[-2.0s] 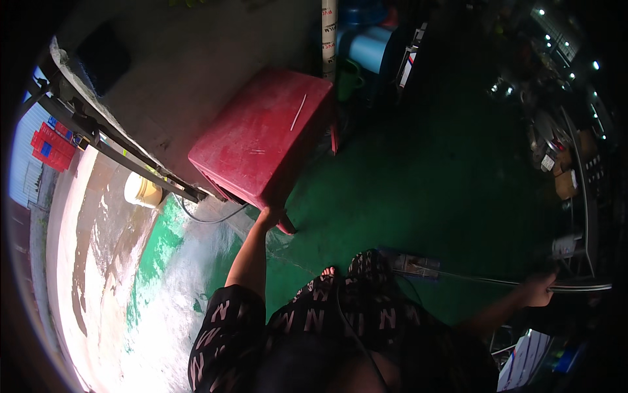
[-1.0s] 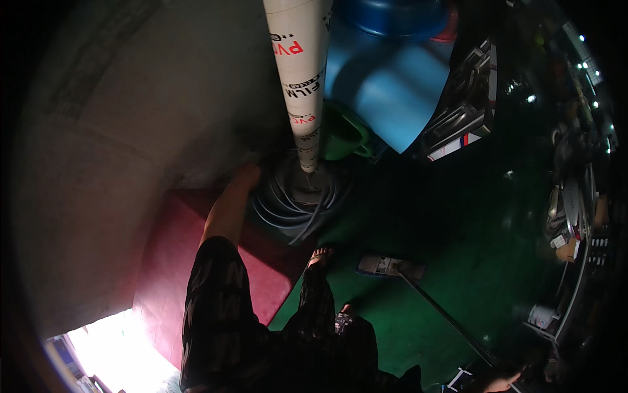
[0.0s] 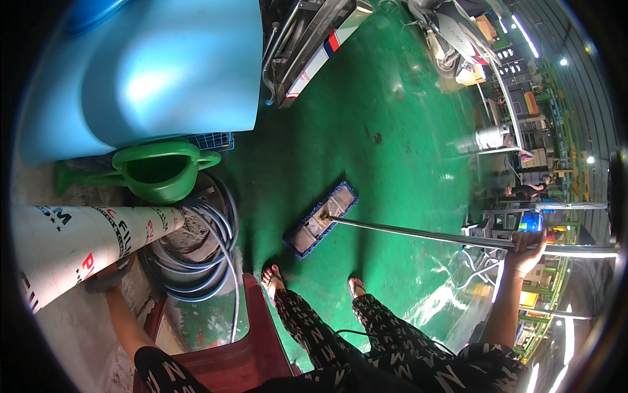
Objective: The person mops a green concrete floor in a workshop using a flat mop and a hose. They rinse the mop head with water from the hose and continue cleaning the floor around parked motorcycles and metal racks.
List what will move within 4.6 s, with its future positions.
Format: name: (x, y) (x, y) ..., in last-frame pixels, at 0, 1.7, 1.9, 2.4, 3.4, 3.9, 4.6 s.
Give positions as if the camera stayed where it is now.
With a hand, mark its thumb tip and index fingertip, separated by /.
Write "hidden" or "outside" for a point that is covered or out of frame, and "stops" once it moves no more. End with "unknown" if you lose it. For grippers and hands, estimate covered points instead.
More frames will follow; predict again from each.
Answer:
flat mop with metal pole and blue head: (446, 238) (532, 300) (534, 325) (511, 379) outside outside hidden
left hand: (105, 261)/(98, 248) (558, 275)/(549, 283) (555, 307)/(548, 311) (534, 369)/(526, 371) outside unknown
right hand: (547, 230)/(534, 243) outside outside outside outside outside outside

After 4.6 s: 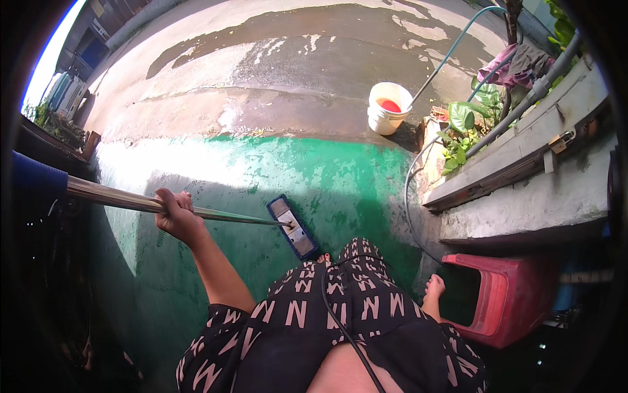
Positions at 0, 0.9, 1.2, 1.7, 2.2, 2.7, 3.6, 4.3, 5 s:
flat mop with metal pole and blue head: (204, 213) (305, 45) (313, 31) (279, 101) (291, 138) (338, 134) (348, 129) (355, 108) (361, 94)
blue-green hose with metal nozzle: (446, 59) (446, 59) (446, 59) (446, 59) (446, 59) (446, 59) (422, 49) (412, 44) (407, 36)
left hand: (159, 188)/(177, 208) (290, 25)/(293, 38) (300, 13)/(303, 26) (250, 100)/(259, 108) (261, 153)/(265, 158) (322, 152)/(328, 155) (340, 143)/(344, 147) (358, 115)/(361, 118) (370, 102)/(370, 103)
right hand: (434, 275)/(434, 276) (542, 154)/(557, 186) (540, 155)/(556, 183) (541, 158)/(554, 186) (437, 97)/(445, 88) (447, 68)/(445, 60) (420, 56)/(424, 54) (411, 51)/(414, 50) (402, 44)/(406, 43)

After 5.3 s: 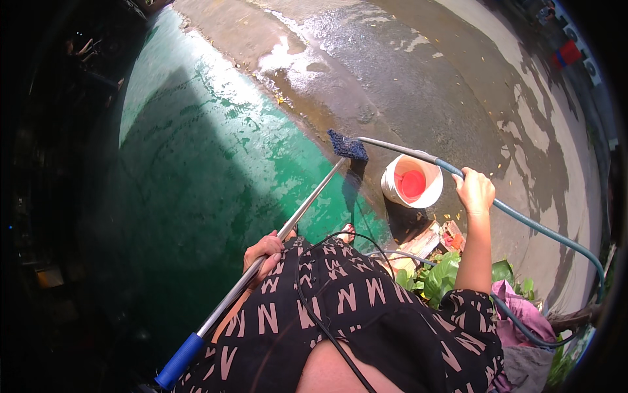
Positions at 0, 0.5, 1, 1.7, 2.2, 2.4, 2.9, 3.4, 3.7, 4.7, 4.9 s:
flat mop with metal pole and blue head: (286, 230) (289, 226) (290, 222) (294, 223) (295, 223) (294, 221) (296, 220) (295, 220) (297, 220) stops
left hand: (278, 256)/(276, 257) (280, 255)/(278, 256) (283, 253)/(280, 254) (287, 253)/(283, 253) (288, 251)/(284, 253) (286, 250)/(281, 252) (287, 249)/(283, 251) (285, 248)/(281, 250) (288, 249)/(283, 250) stops

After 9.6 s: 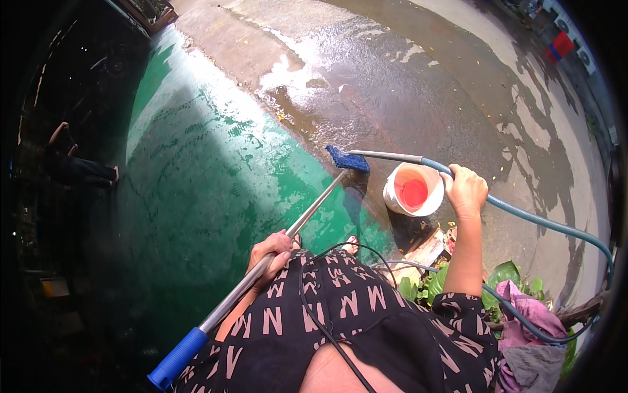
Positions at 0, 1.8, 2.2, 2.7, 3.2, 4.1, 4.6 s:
blue-green hose with metal nozzle: (464, 181) hidden (464, 188) (466, 189) (467, 194) stops

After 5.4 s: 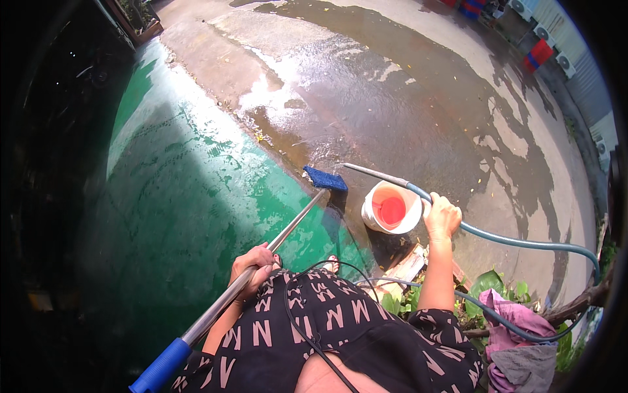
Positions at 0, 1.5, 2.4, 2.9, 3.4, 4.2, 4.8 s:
flat mop with metal pole and blue head: (274, 245) (274, 246) (275, 244) (274, 244) (263, 251) (255, 271) (235, 276)
blue-green hose with metal nozzle: (440, 208) (438, 210) (440, 214) (440, 218) (450, 229) hidden hidden
left hand: (270, 268)/(268, 268) (272, 268)/(266, 270) (272, 267)/(268, 268) (271, 267)/(267, 270) (265, 271)/(260, 274) (278, 264)/(274, 264) (254, 267)/(253, 268)
right hand: (428, 201)/(434, 201) (423, 202)/(431, 203) (426, 208)/(434, 208) (426, 212)/(434, 212) (445, 226)/(451, 229) (348, 238)/(353, 230) (325, 245)/(329, 235)

